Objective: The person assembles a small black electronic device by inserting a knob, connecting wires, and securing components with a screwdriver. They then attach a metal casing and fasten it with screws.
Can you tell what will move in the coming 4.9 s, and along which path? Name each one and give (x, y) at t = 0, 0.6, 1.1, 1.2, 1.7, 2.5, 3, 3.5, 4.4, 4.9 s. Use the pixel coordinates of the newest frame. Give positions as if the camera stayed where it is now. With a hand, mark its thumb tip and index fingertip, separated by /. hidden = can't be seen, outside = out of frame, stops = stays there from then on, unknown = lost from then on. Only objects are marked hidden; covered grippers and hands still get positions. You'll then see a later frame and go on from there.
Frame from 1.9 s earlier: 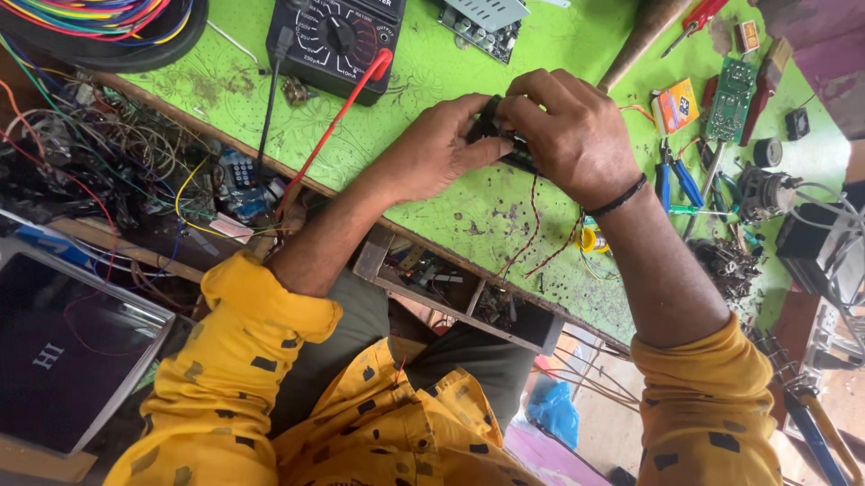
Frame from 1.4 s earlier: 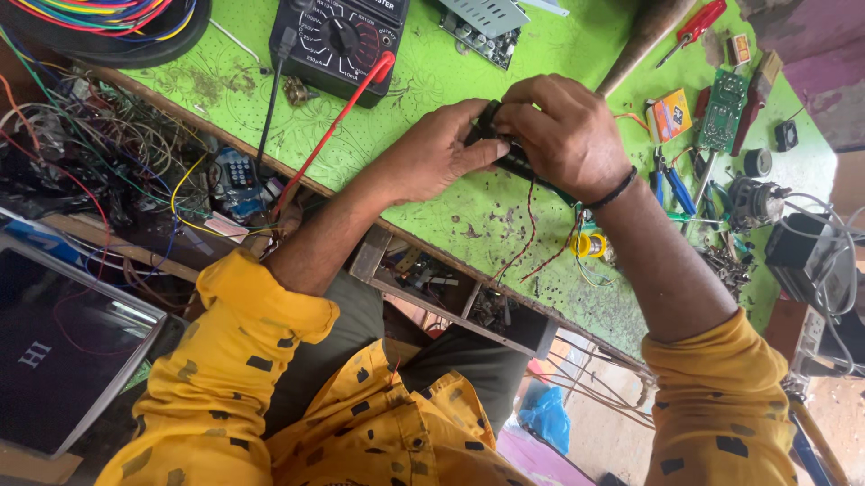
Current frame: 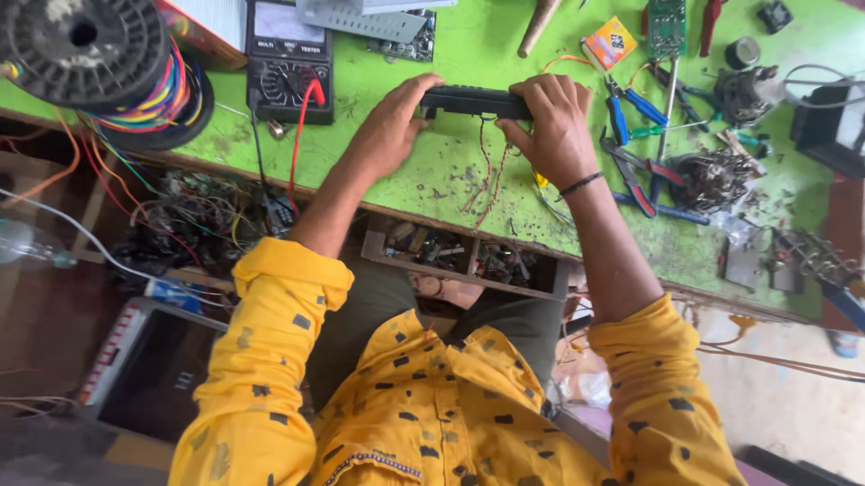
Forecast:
black plastic device panel with wires: (487, 103) (469, 90) (475, 99) (475, 96) (485, 86) (485, 86) (485, 86) (485, 86) (479, 91) (478, 95)
green-handled screwdriver: (657, 131) (657, 131) (657, 131) (657, 131) (657, 131) (698, 150) (505, 226) (498, 222) (514, 192) (477, 165)
left hand: (424, 121)/(442, 77) (422, 104)/(409, 106) (424, 102)/(404, 84) (425, 104)/(403, 85) (475, 228)/(482, 223) (425, 180)/(432, 174) (433, 174)/(444, 178) (433, 174)/(443, 176) (426, 132)/(416, 65) (433, 136)/(425, 88)
right hand: (502, 127)/(516, 94) (440, 138)/(444, 129) (415, 151)/(423, 148) (428, 174)/(435, 171) (492, 235)/(493, 223) (678, 168)/(686, 164) (510, 237)/(518, 221) (506, 240)/(514, 220) (520, 209)/(529, 194) (477, 187)/(486, 166)

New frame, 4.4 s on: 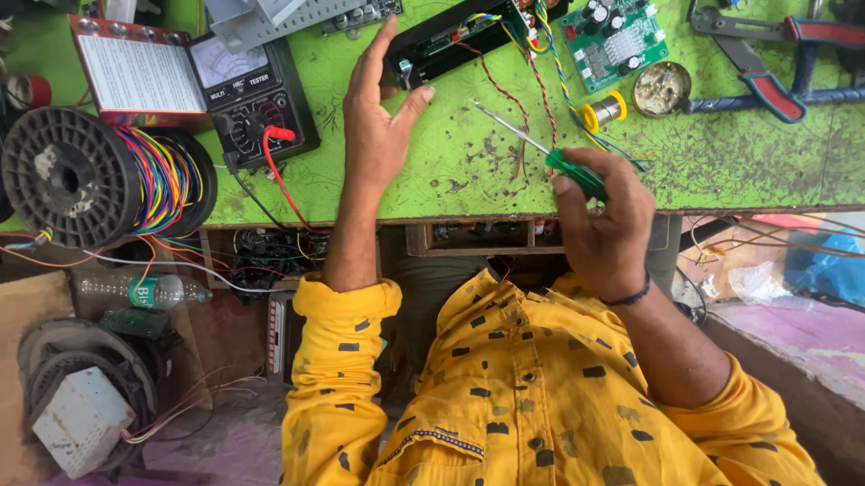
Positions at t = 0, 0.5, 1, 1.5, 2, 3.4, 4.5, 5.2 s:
black plastic device panel with wires: (469, 34) (465, 47) (456, 51) (452, 54) (455, 59) (446, 70) stops
green-handled screwdriver: (551, 158) (491, 141) (475, 132) (472, 130) (463, 146) (478, 143) (477, 152) (478, 152)
left hand: (434, 95)/(390, 20) (440, 102)/(408, 50) (441, 101)/(410, 46) (443, 100)/(411, 47) (447, 108)/(411, 58) (451, 117)/(416, 72) stops
right hand: (565, 176)/(572, 154) (501, 164)/(502, 139) (484, 155)/(483, 128) (481, 152)/(478, 124) (455, 179)/(481, 135) (493, 153)/(527, 166) (482, 178)/(523, 178) (486, 165)/(521, 176)

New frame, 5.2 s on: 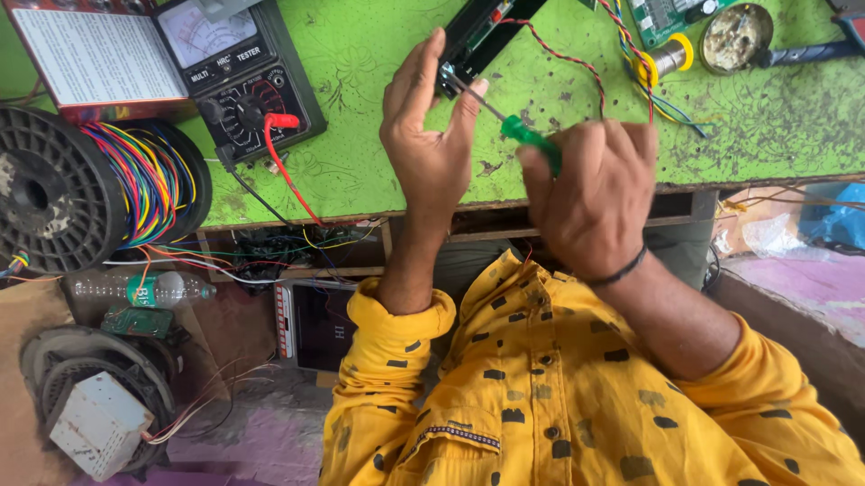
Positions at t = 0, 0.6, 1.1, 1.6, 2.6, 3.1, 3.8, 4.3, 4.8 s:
green-handled screwdriver: (512, 127) (512, 128) (513, 124) (509, 130) hidden hidden (585, 128) (599, 159) (557, 203)
left hand: (479, 81)/(438, 30) (480, 84)/(439, 34) (480, 84)/(440, 34) (481, 82)/(440, 29) (476, 71)/(429, 17) (439, 65)/(421, 14) (414, 41)/(409, 10) (473, 155)/(476, 146) (478, 145)/(485, 146)
right hand: (522, 141)/(562, 152) (519, 144)/(558, 145) (522, 143)/(563, 141) (518, 164)/(551, 139) unknown

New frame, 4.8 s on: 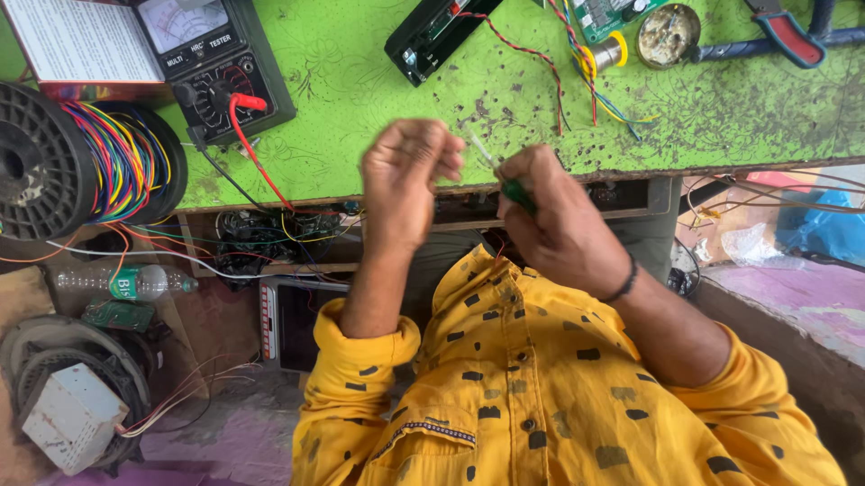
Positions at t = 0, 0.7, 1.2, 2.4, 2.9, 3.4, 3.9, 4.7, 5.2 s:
green-handled screwdriver: (508, 185) (522, 174) (528, 171) (553, 143) (491, 115) (476, 104) (479, 108) (473, 104) (471, 101)
left hand: (439, 134)/(447, 136) (439, 131)/(444, 130) (432, 124)/(438, 128) (422, 85)/(377, 28) (402, 62)/(371, 6) (411, 62)/(381, 9) (416, 65)/(383, 12) (411, 60)/(387, 16) (409, 55)/(386, 14)
right hand: (504, 200)/(508, 170) (526, 188)/(532, 164) (532, 183)/(537, 156) (553, 157)/(572, 142) (483, 128)/(500, 112) (471, 120)/(489, 105) (476, 126)/(491, 110) (472, 125)/(486, 106) (471, 120)/(483, 105)

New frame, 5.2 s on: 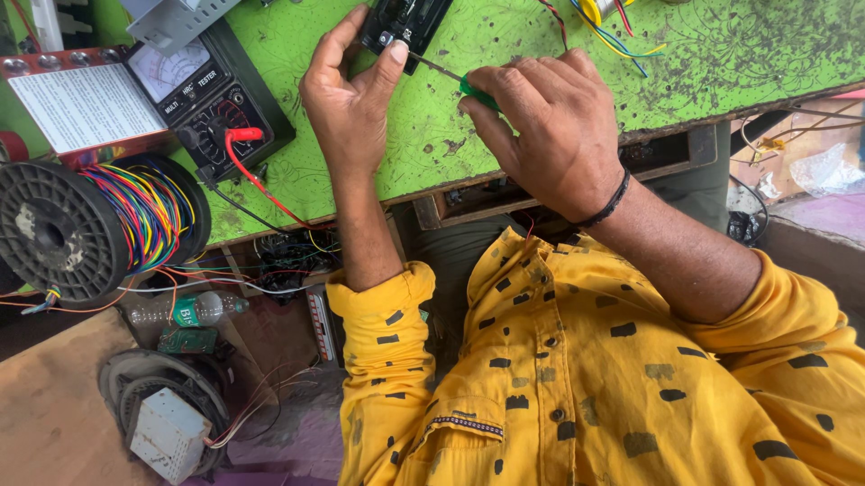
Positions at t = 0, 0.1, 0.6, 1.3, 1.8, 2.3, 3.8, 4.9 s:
black plastic device panel with wires: (408, 22) (408, 21) (408, 22) (406, 25) (398, 29) (400, 39) (431, 25) (431, 21)
green-handled screwdriver: (466, 86) (466, 85) (465, 86) (433, 67) (432, 61) (418, 77) (482, 49) (467, 50)
left hand: (397, 48)/(366, 9) (397, 49)/(366, 9) (397, 48)/(367, 7) (399, 49)/(370, 5) (399, 48)/(371, 5) (400, 45)/(386, 23) (418, 26)/(421, 19) (419, 20)/(416, 21)
right hand: (470, 107)/(480, 88) (469, 106)/(481, 86) (469, 106)/(478, 88) (455, 100)/(450, 76) (425, 92)/(442, 14) (419, 115)/(465, 66) (495, 63)/(541, 47) (473, 78)/(528, 48)

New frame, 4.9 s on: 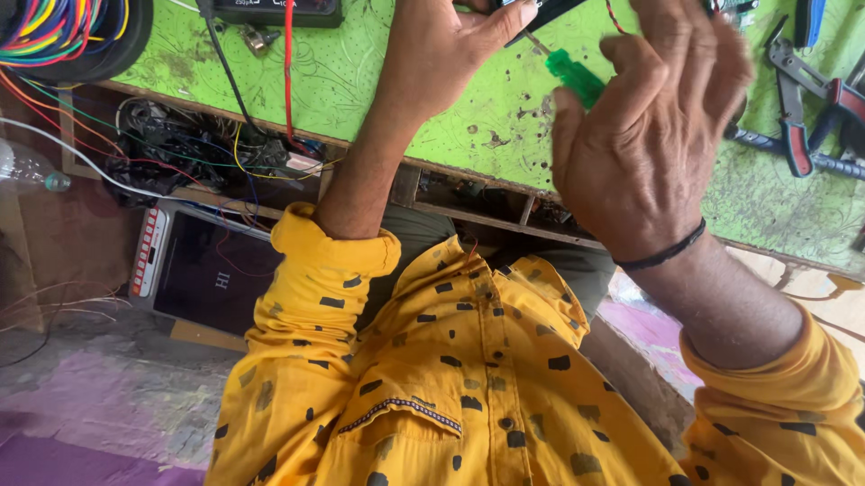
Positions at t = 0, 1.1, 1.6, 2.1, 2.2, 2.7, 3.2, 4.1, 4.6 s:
black plastic device panel with wires: (534, 14) (534, 13) (536, 9) (547, 0) outside outside outside outside outside
green-handled screwdriver: (560, 63) (562, 64) (566, 63) (583, 66) (657, 88) (841, 30) (841, 30) (841, 30) hidden
left hand: (529, 6)/(517, 4) (526, 5)/outside (530, 3)/(508, 3) (526, 5)/outside (516, 2)/outside (533, 48)/outside (523, 48)/outside (518, 40)/outside (524, 60)/outside
right hand: (560, 91)/(619, 97) (562, 86)/(624, 92) (556, 91)/(620, 94) (589, 77)/(637, 72) (701, 97)/(696, 84) (802, 18)/outside (635, 18)/outside (654, 18)/outside (766, 123)/outside

